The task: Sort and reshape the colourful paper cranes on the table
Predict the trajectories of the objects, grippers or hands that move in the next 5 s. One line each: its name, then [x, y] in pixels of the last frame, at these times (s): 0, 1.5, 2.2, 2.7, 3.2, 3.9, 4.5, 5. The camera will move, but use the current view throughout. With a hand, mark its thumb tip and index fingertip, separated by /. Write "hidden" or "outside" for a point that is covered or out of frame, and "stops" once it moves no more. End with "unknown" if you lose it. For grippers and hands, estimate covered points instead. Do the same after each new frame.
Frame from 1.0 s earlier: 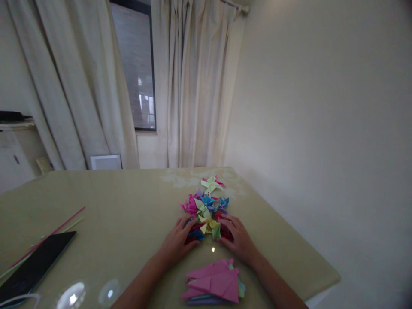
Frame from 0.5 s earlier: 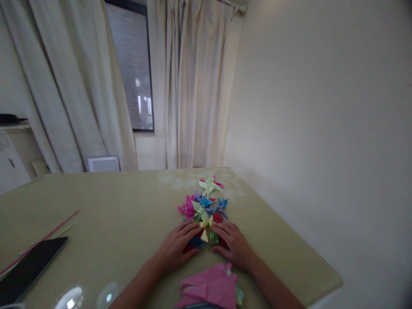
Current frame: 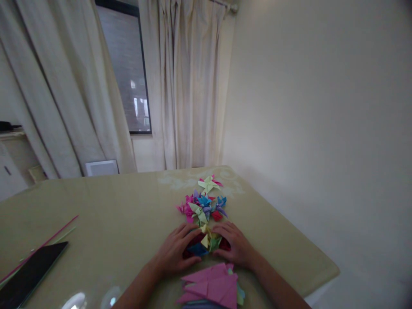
left hand: [200, 261]/[203, 231] [193, 250]/[193, 225] [184, 239]/[176, 255] [185, 239]/[176, 254] [184, 238]/[175, 254] [184, 237]/[176, 253] [183, 237]/[175, 253] [188, 251]/[181, 258]
right hand: [212, 256]/[209, 231] [215, 243]/[214, 226] [223, 234]/[220, 230] stops

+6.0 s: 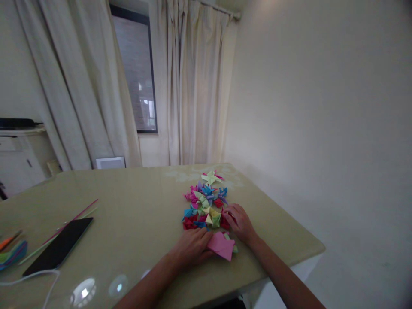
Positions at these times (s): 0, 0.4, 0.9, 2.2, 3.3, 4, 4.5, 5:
large pink folded paper: [220, 245] [220, 246] [218, 241] [218, 238] [214, 231] [218, 216] [210, 201] [215, 193]
left hand: [213, 253]/[211, 238] [217, 258]/[211, 240] [215, 251]/[208, 240] [213, 256]/[208, 242] [207, 233]/[204, 235] [204, 225]/[209, 218] [202, 222]/[205, 206] [207, 234]/[212, 218]
right hand: [225, 213]/[223, 214] [224, 213]/[223, 215] [224, 214]/[222, 214] [224, 214]/[223, 215] [218, 239]/[215, 222] [227, 213]/[226, 217] [213, 217]/[209, 206] [206, 179]/[207, 173]

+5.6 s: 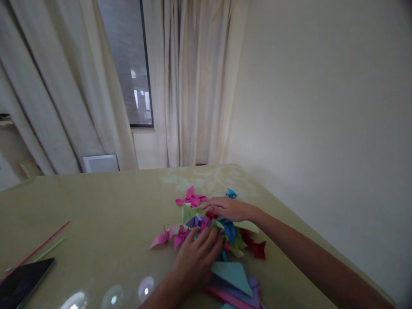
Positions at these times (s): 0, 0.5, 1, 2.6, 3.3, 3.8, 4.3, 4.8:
pile of colourful origami: [206, 226] [203, 221] [176, 232] [165, 233] [177, 242] [165, 247] [172, 239] [178, 232]
pale green paper pinwheel: [193, 211] [202, 213] [172, 211] [177, 227] [187, 236] [187, 236] [187, 236] [205, 229]
light blue paper plane: [232, 276] [232, 276] [232, 276] [232, 276] [232, 276] [232, 255] [232, 237] hidden
magenta paper pinwheel: [192, 199] [191, 198] [157, 205] [126, 253] [117, 288] [117, 288] [128, 288] [138, 288]
left hand: [215, 257]/[223, 235] [193, 215]/[191, 205] [162, 273]/[161, 236] [175, 258]/[172, 231] [152, 217]/[155, 218] [125, 219]/[127, 220] unknown
right hand: [208, 209]/[202, 211] [228, 233]/[225, 205] [186, 208]/[181, 196] [176, 221]/[169, 214] [218, 196]/[222, 181] [177, 214]/[172, 206] [229, 245]/[225, 210] [195, 224]/[190, 207]

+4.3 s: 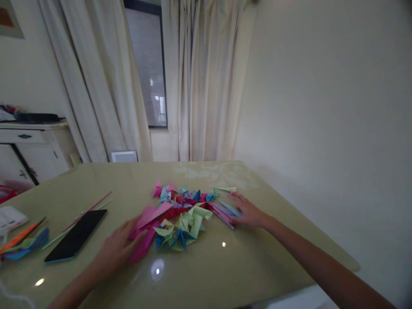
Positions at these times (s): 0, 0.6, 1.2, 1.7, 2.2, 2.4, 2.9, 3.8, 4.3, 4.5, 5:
pile of colourful origami: [182, 215] [188, 210] [189, 214] [180, 210] [161, 218] [170, 219] [157, 219] [170, 207] [176, 209] stops
pale green paper pinwheel: [194, 220] [210, 212] [182, 193] [180, 200] [172, 200] [136, 200] [116, 205] stops
light blue paper plane: [229, 208] hidden hidden hidden [202, 208] [202, 208] [188, 203] [150, 210] [131, 220] stops
pink paper plane: hidden hidden hidden hidden hidden [193, 199] [185, 197] [173, 189] [181, 201] [182, 191] [167, 191]
purple paper plane: hidden hidden hidden hidden hidden hidden hidden hidden hidden [173, 200] [153, 203]
magenta paper pinwheel: [155, 228] [160, 232] [158, 234] [149, 232] [171, 241] [171, 241] [171, 241] [198, 229] stops
right hand: [226, 216]/[225, 192] [201, 202]/[197, 189] [219, 195]/[215, 185] [200, 190]/[201, 182] [192, 188]/[191, 186] [216, 229]/[208, 204] [193, 213]/[192, 192] [171, 191]/[171, 185] [187, 203]/[186, 199] [191, 192]/[192, 190] [176, 182]/[173, 180]

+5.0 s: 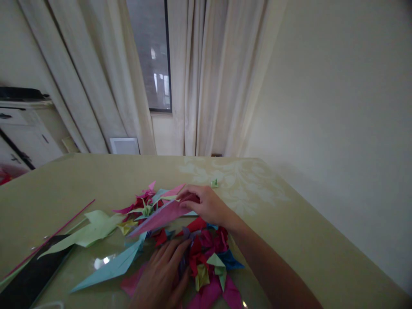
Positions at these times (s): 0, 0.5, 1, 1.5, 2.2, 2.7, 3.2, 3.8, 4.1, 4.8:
pile of colourful origami: [177, 233] [179, 232] [180, 232] [176, 230] [170, 236] [156, 233] [153, 234] [148, 249] stops
pink paper plane: [166, 215] [174, 197] [142, 236] stops
purple paper plane: [148, 222] [169, 202] [169, 202] [169, 202] [169, 202] hidden hidden hidden hidden hidden
magenta paper pinwheel: [218, 292] [218, 292] [223, 294] [213, 288] [217, 289] [189, 277] hidden hidden hidden hidden
dark blue paper boat: [230, 261] [230, 261] [230, 261] [230, 261] [228, 258] [221, 256] [220, 255] [242, 230] [242, 237] [242, 236]
blue paper crane: hidden hidden [206, 226] [206, 226] [206, 226] [206, 226] [206, 226] [205, 233] [213, 235] [246, 219]
small green paper crane: [215, 184] [215, 184] [212, 186] [210, 188] [190, 198] stops
left hand: [185, 266]/[192, 241] [186, 266]/[192, 241] [204, 305]/[212, 260] [186, 269]/[197, 252] [196, 281]/[213, 261] [179, 267]/[192, 252] [197, 240]/[202, 223] [203, 237]/[204, 229] [211, 242]/[205, 229] [203, 242]/[206, 232]
right hand: [180, 206]/[175, 203] [182, 191]/[182, 189] [195, 202]/[192, 187] [203, 198]/[203, 186] [207, 222]/[208, 206] [225, 237]/[221, 223] [218, 265]/[217, 250] [242, 234]/[240, 227] [239, 239]/[239, 221] [249, 227]/[242, 220]

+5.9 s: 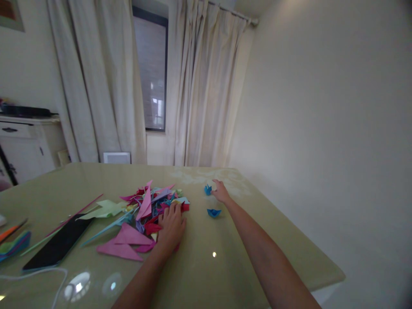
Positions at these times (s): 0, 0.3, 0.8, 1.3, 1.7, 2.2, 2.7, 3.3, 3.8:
red paper boat: [185, 207] [185, 208] [186, 213] [202, 217] [232, 206] [231, 211] stops
magenta paper boat: hidden hidden hidden [165, 211] [176, 212] [191, 213] [222, 202] [239, 208] [239, 208]
small pale yellow origami: hidden hidden hidden [177, 205] [177, 205] hidden hidden hidden [206, 218]
left hand: [181, 217]/[181, 205] [181, 217]/[180, 210] [179, 216]/[181, 216] [194, 215]/[196, 215] [175, 215]/[172, 211] [193, 215]/[194, 203] [186, 213]/[186, 203] [182, 218]/[185, 217] [202, 225]/[208, 225]
right hand: [212, 193]/[210, 183] [211, 195]/[209, 194] [211, 197]/[211, 192] [202, 219]/[199, 220] [229, 205]/[228, 207] [207, 209]/[206, 208] [221, 201]/[222, 200] [238, 207]/[241, 210] [205, 214]/[204, 211]

